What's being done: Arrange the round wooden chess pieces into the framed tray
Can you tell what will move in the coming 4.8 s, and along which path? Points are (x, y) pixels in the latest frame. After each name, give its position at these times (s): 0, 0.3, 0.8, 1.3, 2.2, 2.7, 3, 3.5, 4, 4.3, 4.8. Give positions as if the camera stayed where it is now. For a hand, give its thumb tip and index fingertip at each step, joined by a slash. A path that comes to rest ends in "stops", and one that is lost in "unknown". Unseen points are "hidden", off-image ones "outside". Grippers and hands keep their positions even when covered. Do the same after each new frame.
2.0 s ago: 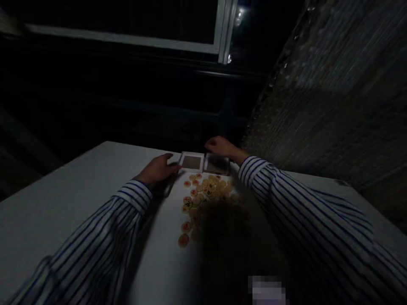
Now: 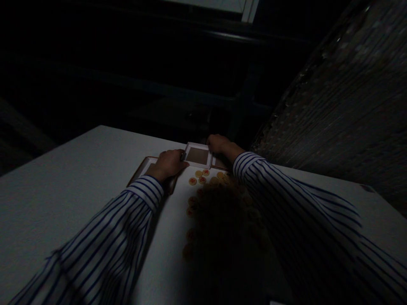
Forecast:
small white-framed tray with brown base: (198, 156) (197, 154) (196, 150) (199, 148) (202, 148) (198, 143) (198, 143) (202, 146) (210, 149) (218, 151) (229, 158)
left hand: (188, 163)/(185, 155) (188, 162)/(185, 152) (186, 158)/(184, 146) (188, 155)/(185, 144) (187, 152)/(186, 148) (181, 151)/(179, 146) (181, 153)/(179, 148) (185, 158)/(182, 151) (192, 161)/(190, 154) (199, 164)/(194, 156) (211, 171)/(206, 161)
right hand: (210, 147)/(208, 147) (209, 146)/(207, 146) (212, 140)/(208, 141) (215, 137)/(210, 138) (221, 135)/(214, 135) (219, 143)/(217, 137) (217, 147)/(211, 140) (223, 153)/(219, 140) (233, 158)/(228, 142) (239, 160)/(234, 144) (252, 165)/(245, 148)

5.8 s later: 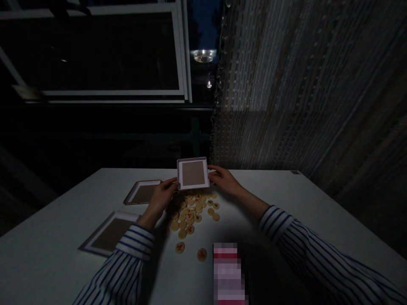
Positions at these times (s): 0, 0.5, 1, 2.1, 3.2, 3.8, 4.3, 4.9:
small white-framed tray with brown base: (193, 174) (199, 177) (203, 178) (213, 187) (226, 194) (231, 195) (236, 197) (239, 200)
left hand: (180, 182)/(179, 179) (185, 183)/(184, 180) (189, 187)/(189, 182) (199, 196)/(198, 191) (211, 199)/(211, 193) (218, 201)/(214, 193) (223, 206)/(219, 195) (226, 214)/(223, 198)
right hand: (209, 176)/(206, 167) (216, 181)/(213, 171) (220, 184)/(218, 173) (232, 194)/(229, 184) (244, 205)/(241, 190) (250, 204)/(245, 190) (255, 207)/(251, 194) (260, 209)/(255, 198)

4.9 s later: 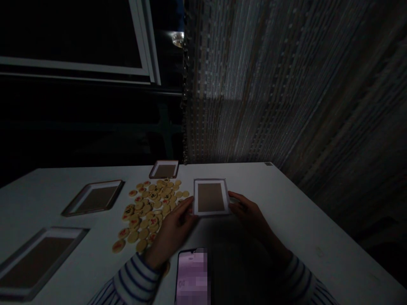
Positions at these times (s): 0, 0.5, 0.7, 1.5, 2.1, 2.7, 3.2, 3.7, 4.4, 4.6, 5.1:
small white-framed tray with brown base: (211, 197) (211, 198) (210, 199) (213, 203) (213, 205) stops
left hand: (195, 216)/(193, 197) (196, 217)/(197, 201) (196, 217)/(197, 202) (200, 220)/(201, 209) (201, 222)/(204, 216) (201, 224)/(206, 218) (200, 223)/(205, 219) (200, 223)/(204, 218) (201, 223)/(204, 217) (201, 223)/(204, 217) (189, 209)/(190, 205)
right hand: (231, 206)/(227, 194) (231, 211)/(227, 197) (232, 217)/(226, 198) (234, 221)/(228, 202) (234, 223)/(227, 206) (234, 223)/(227, 208) (234, 222)/(227, 208) (235, 221)/(227, 207) (235, 221)/(226, 206) (235, 221)/(227, 207) (235, 209)/(231, 199)

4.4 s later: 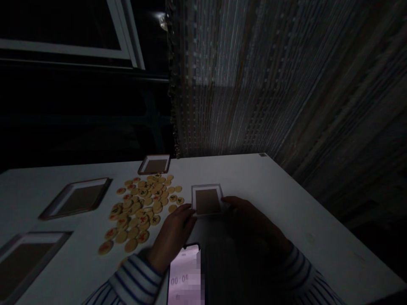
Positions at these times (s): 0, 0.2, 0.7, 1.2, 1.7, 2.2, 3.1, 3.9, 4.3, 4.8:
left hand: (194, 217)/(198, 211) (194, 217)/(198, 211) (180, 205)/(182, 200) (168, 201)/(169, 197) (156, 217)/(161, 212) (146, 228)/(155, 223) (146, 254)/(153, 238) (149, 281)/(160, 257) (149, 276)/(157, 262) (150, 271)/(158, 258)
right hand: (229, 213)/(220, 199) (229, 214)/(221, 199) (228, 202)/(224, 192) (226, 203)/(221, 195) (225, 202)/(219, 197) (206, 208)/(200, 204) (182, 238)/(176, 237) (182, 246)/(174, 242) stops

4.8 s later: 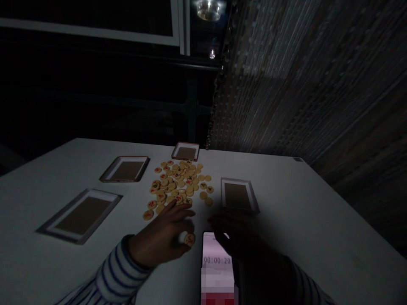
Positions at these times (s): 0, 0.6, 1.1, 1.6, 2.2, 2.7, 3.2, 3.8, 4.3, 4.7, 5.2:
round wooden chess piece with red character: (189, 240) (190, 230) (191, 221) (196, 217) (208, 204) (222, 195) (226, 198) hidden hidden hidden (233, 201)
left hand: (186, 245)/(193, 236) (188, 233)/(197, 225) (189, 226)/(198, 212) (198, 224)/(201, 210) (211, 208)/(213, 200) (224, 198)/(227, 193) (226, 200)/(228, 195) (227, 202)/(228, 197) (229, 205)/(229, 198) (231, 207)/(231, 198) (229, 200)/(231, 198)
right hand: (216, 231)/(208, 226) (216, 230)/(208, 225) (219, 224)/(212, 220) (226, 219)/(218, 215) (232, 207)/(225, 204) (238, 199)/(232, 203) (241, 198)/(235, 202) (239, 203)/(234, 197) stops

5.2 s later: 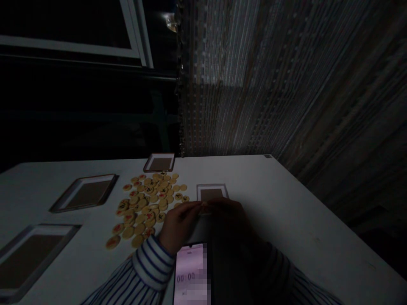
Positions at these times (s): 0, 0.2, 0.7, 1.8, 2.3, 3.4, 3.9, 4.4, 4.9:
round wooden chess piece with red character: (204, 208) (205, 208) (204, 207) (204, 205) (203, 206) (203, 210) (215, 197) (226, 196) (227, 200)
left hand: (200, 208)/(203, 205) (201, 208)/(203, 205) (202, 207)/(201, 203) (202, 205)/(203, 201) (200, 206)/(202, 203) (202, 209)/(203, 206) (197, 214)/(202, 211) (198, 218)/(201, 214) (195, 217)/(197, 216)
right hand: (208, 207)/(204, 206) (209, 207)/(204, 206) (210, 207)/(205, 206) (210, 207)/(203, 204) (207, 207)/(200, 205) (205, 213)/(198, 211) (218, 201)/(214, 194) (229, 199)/(226, 193) (229, 201)/(226, 198)

